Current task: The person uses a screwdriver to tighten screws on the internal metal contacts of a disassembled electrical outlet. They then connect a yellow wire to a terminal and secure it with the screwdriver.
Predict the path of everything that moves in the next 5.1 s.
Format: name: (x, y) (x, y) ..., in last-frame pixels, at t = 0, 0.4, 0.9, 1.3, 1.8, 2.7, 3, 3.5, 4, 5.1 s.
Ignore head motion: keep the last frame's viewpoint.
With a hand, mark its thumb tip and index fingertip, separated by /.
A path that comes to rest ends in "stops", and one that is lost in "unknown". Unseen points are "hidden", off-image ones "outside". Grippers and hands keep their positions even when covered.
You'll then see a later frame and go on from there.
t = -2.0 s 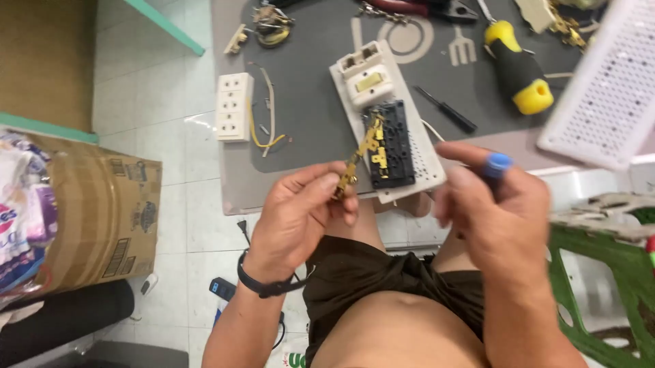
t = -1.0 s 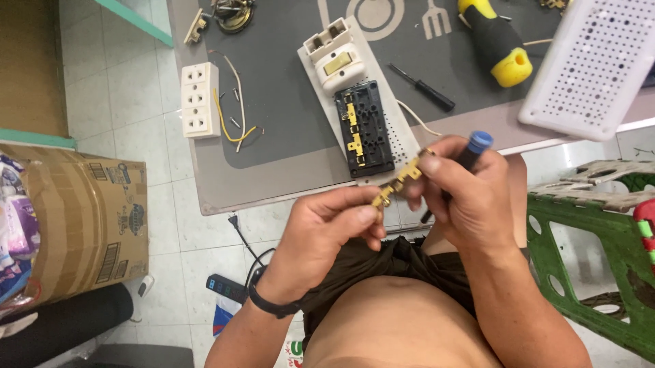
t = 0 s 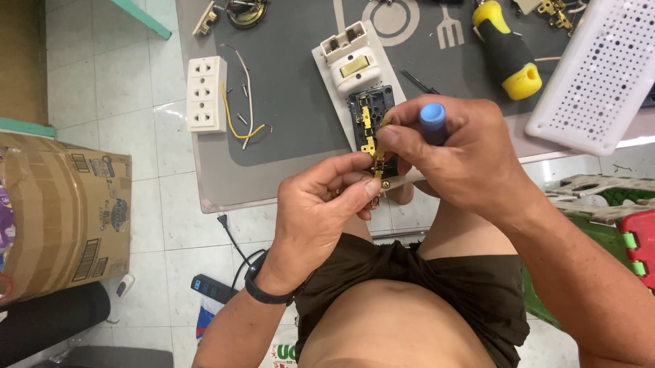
brass contact strip: (379, 167) (383, 161) (395, 173) (402, 173) (384, 158) (387, 139) (388, 141) (382, 142) (381, 133) (383, 135)
black screwdriver with blue cap: (435, 135) (441, 125) (453, 132) (460, 134) (504, 142) (520, 144) (520, 144) (522, 142) (518, 142) (509, 139)
left hand: (374, 184)/(372, 160) (376, 186)/(372, 155) (413, 216)/(400, 123) (417, 211)/(412, 124) (389, 214)/(348, 104) (401, 176)/(399, 90) (394, 176)/(411, 86) (385, 183)/(391, 116) (387, 164)/(385, 129) (392, 161)/(386, 116)
right hand: (382, 132)/(385, 136) (383, 123)/(388, 136) (391, 132)/(397, 142) (396, 127)/(416, 152) (521, 74)/(452, 121) (541, 86)/(480, 116) (540, 87)/(479, 117) (540, 90)/(480, 116) (537, 91)/(477, 117) (521, 88)/(467, 115)

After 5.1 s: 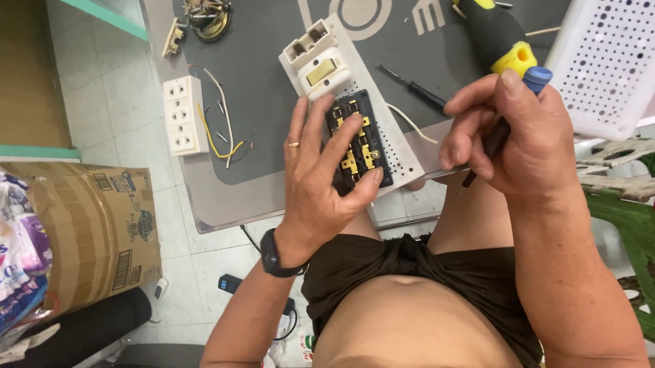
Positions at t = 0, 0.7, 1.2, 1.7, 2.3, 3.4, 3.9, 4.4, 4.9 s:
black screwdriver with blue cap: (498, 135) (501, 138) (486, 122) (328, 78) (177, 36) (468, 77) (451, 113) stops
left hand: (374, 167)/(358, 121) (213, 152)/(211, 141) (208, 84)/(200, 102) (140, 100)/(148, 95) (167, 176)/(140, 162) (352, 176)/(314, 138) (370, 170)/(328, 131) (373, 170)/(323, 126) (384, 175)/(334, 119)
right hand: (505, 76)/(450, 109) (514, 78)/(469, 104) (510, 83)/(476, 93) outside (155, 12)/(170, 21) (491, 70)/(496, 51) (463, 108)/(464, 101) (462, 110)/(464, 103) (459, 111)/(460, 105)

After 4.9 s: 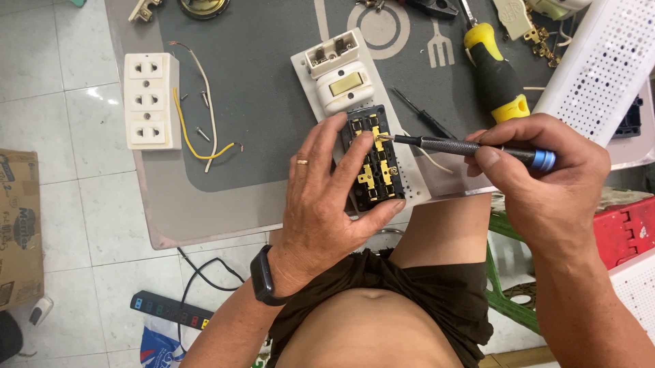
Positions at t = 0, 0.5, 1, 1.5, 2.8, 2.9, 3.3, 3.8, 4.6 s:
black screwdriver with blue cap: (471, 149) (480, 151) (471, 147) (465, 137) (414, 122) (413, 112) (418, 59) (163, 78) (159, 76)
left hand: (400, 198)/(368, 137) (408, 197)/(376, 137) (407, 195)/(375, 138) (406, 193)/(376, 138) (403, 195)/(362, 137) (401, 199)/(361, 135) (389, 196)/(348, 134) (386, 201)/(345, 136) (388, 204)/(347, 136)
right hand: (483, 147)/(485, 142) (484, 143)/(497, 140) (480, 129)/(488, 142) (447, 124)/(467, 133) (402, 123)/(423, 97) (385, 119)/(437, 109) (424, 44)/(436, 39) (155, 70)/(164, 79) (146, 75)/(151, 76)

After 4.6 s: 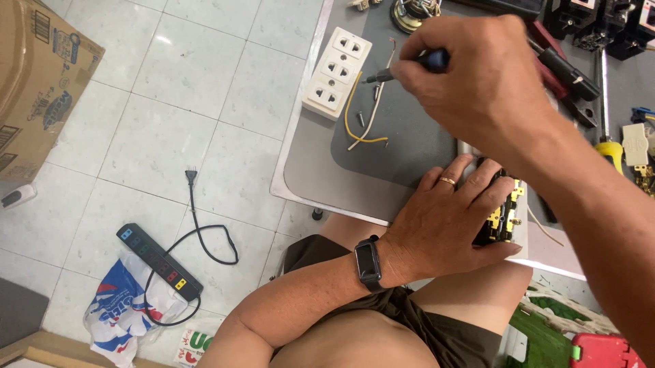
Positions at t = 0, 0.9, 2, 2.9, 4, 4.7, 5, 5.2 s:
black screwdriver with blue cap: (409, 67) (589, 263) (575, 260) (608, 273) (582, 230) (579, 239) (575, 240) (570, 229)
left hand: (513, 251)/(507, 181) (510, 246)/(510, 181) (511, 249)/(527, 200) (518, 246)/(521, 218) (512, 251)/(510, 181) stops
right hand: (401, 62)/(403, 64) (613, 265)/(610, 267) (596, 261)/(596, 267) (609, 262)/(622, 266) (574, 231)/(589, 212) (576, 232)/(550, 189) (572, 241)/(554, 205) (548, 217)/(572, 200)

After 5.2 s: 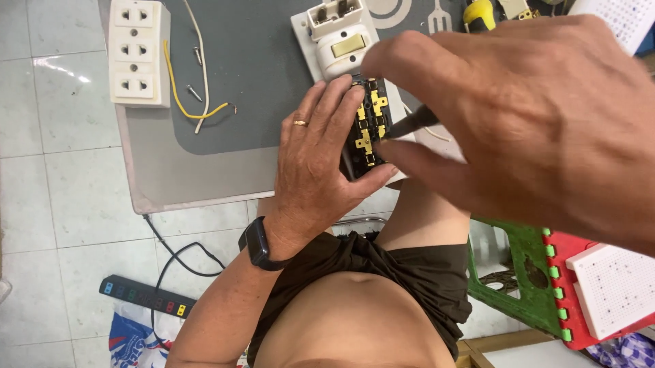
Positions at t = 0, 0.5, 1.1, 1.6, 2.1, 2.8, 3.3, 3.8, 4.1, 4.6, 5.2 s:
black screwdriver with blue cap: (418, 121) (432, 120) (430, 117) (439, 117) (467, 66) (442, 65) (426, 64) (419, 59) (418, 62) (423, 60) (427, 62)
left hand: (397, 162)/(357, 91) (397, 164)/(358, 91) (393, 165)/(378, 115) (392, 163)/(378, 118) (392, 163)/(377, 116) (394, 160)/(378, 117) stops
right hand: (393, 117)/(406, 87) (406, 127)/(475, 107) (426, 122)/(456, 93) (410, 137)/(490, 100) (447, 84)/(468, 49) (397, 80)/(480, 59) (418, 73)/(448, 34) (398, 73)/(447, 33) (408, 75)/(463, 41) (405, 79)/(456, 35) (402, 81)/(469, 44)

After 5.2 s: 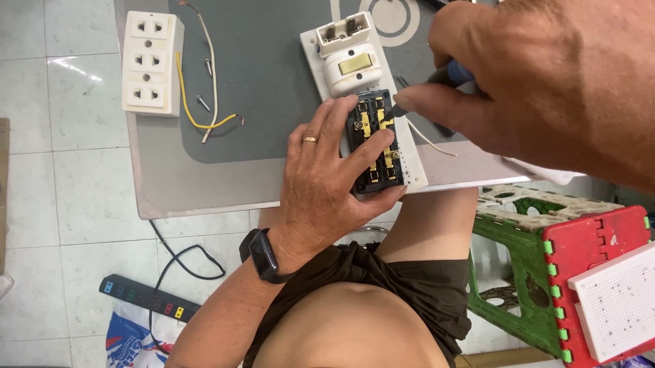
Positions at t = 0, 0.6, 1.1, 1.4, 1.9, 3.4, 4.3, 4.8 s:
black screwdriver with blue cap: (434, 84) (426, 86) (560, 93) (510, 114) (525, 119) hidden (443, 253) (466, 242)
short yellow wire: (190, 120) (190, 120) (190, 120) (190, 120) (190, 120) (189, 97) (336, 208) (387, 225)
white switch and outlet board: (362, 104) (362, 104) (386, 110) (390, 110) (397, 109) (385, 117) stops
left hand: (406, 179)/(388, 134) (411, 179)/(392, 135) (417, 186)/(388, 117) (414, 181)/(383, 110) (419, 187)/(394, 110) (232, 123)/(238, 127) (396, 242)/(391, 242) (395, 231)/(391, 229)
right hand: (408, 101)/(475, 68) (405, 98)/(497, 83) (562, 103)/(573, 92) (517, 131)/(517, 121) (547, 138)/(549, 131) unknown

